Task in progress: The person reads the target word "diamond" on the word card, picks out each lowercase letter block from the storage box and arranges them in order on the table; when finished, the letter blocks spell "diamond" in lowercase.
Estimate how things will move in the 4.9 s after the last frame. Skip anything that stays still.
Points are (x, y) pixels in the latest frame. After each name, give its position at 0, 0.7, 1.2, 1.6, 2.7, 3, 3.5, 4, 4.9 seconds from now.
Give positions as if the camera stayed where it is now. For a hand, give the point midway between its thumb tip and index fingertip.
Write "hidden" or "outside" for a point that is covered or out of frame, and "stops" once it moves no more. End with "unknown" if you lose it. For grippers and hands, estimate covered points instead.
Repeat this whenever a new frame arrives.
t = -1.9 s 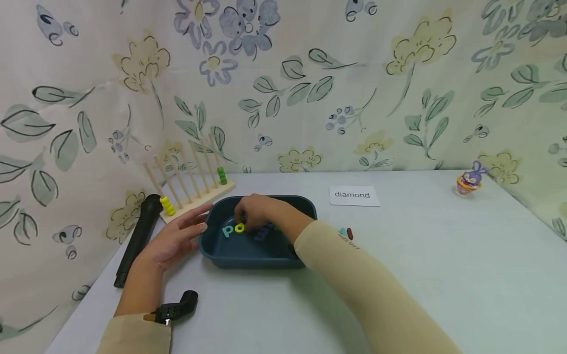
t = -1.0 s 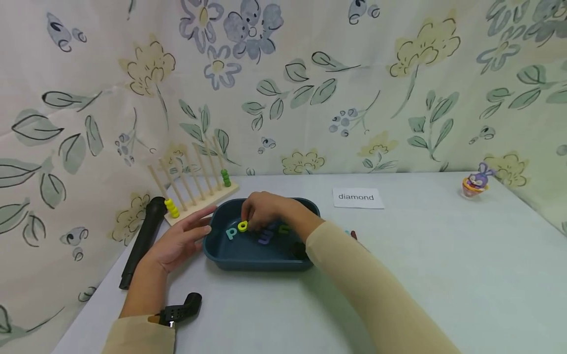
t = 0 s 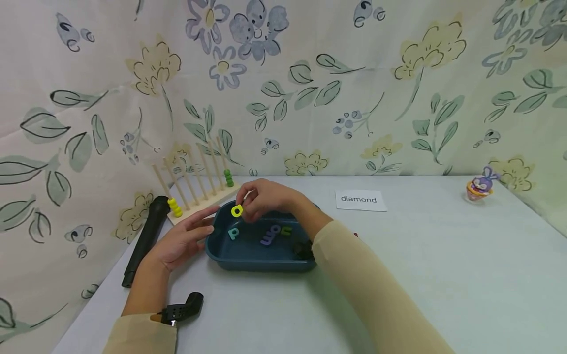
yellow letter a block: (237, 210) (246, 189) (259, 183) (275, 178) (327, 186) (342, 190) (360, 204) (368, 216) (366, 238)
right hand: (239, 212) (248, 189) (261, 183) (277, 179) (330, 186) (345, 191) (364, 206) (371, 218) (368, 239)

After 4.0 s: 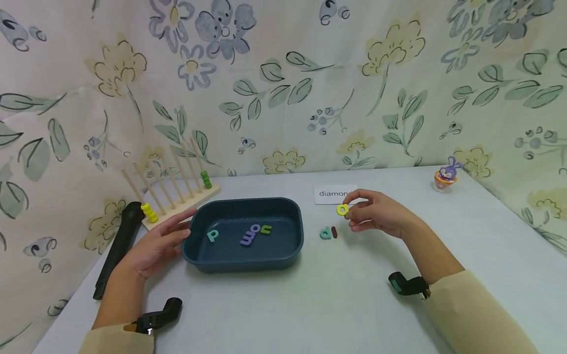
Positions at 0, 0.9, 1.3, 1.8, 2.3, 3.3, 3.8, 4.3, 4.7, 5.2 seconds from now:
yellow letter a block: (343, 209) (343, 230) stops
right hand: (346, 211) (345, 231) (346, 233) (345, 233) (345, 214) (286, 198) (260, 201) (241, 205) (237, 214) (238, 225)

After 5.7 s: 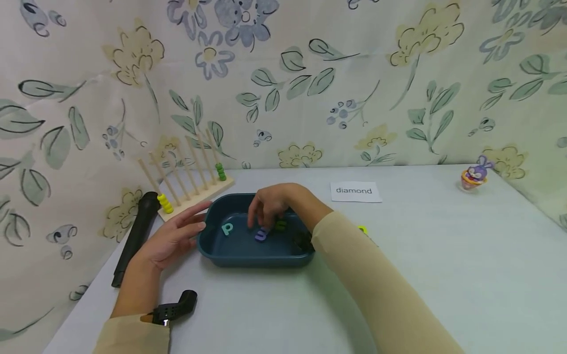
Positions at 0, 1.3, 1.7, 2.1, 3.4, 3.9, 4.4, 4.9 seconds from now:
purple letter m block: (261, 234) (260, 230) (256, 224) (257, 214) (295, 189) (318, 186) (335, 181) (350, 184)
right hand: (257, 229) (262, 233) (256, 227) (255, 216) (289, 187) (313, 188) (329, 184) (344, 189)

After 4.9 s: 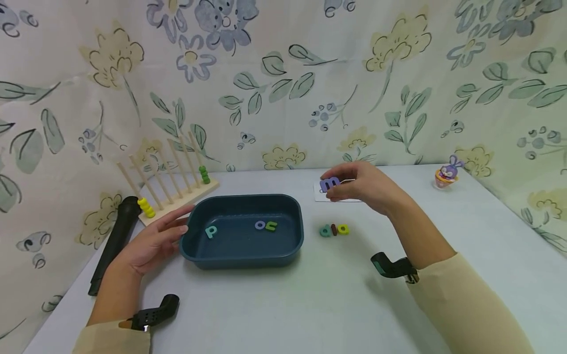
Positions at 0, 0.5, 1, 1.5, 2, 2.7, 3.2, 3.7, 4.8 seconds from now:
purple letter m block: (330, 184) (346, 191) (357, 204) (362, 217) (358, 225) stops
right hand: (325, 189) (342, 194) (356, 208) (362, 223) (359, 227) (356, 230) (356, 227) (348, 205) (294, 190)

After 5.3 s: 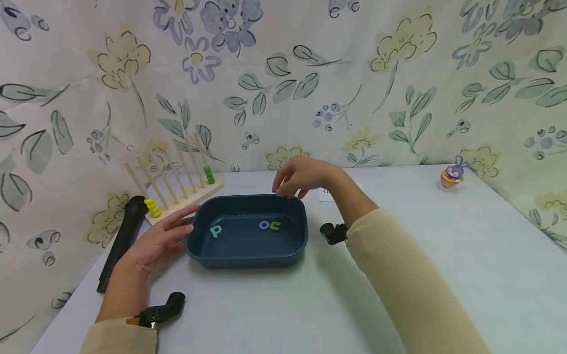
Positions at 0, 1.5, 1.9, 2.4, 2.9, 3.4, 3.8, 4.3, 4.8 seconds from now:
purple letter o block: (264, 225) (264, 225) (258, 230) (255, 233) (254, 232) (248, 228) (251, 218) (256, 206) (267, 204)
right hand: (275, 193) (260, 224) (258, 229) (258, 235) (256, 236) (250, 231) (252, 221) (256, 209) (268, 207)

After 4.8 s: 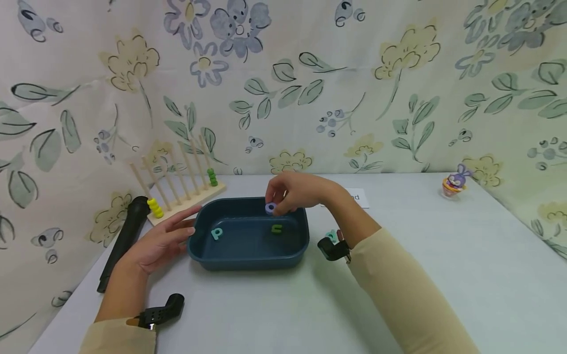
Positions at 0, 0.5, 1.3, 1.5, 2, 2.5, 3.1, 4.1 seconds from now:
purple letter o block: (270, 207) (294, 203) (330, 202) (340, 206) (365, 216) (381, 224) (378, 233) (377, 233)
right hand: (271, 211) (293, 206) (331, 206) (340, 210) (366, 220) (379, 227) (378, 235) (375, 227)

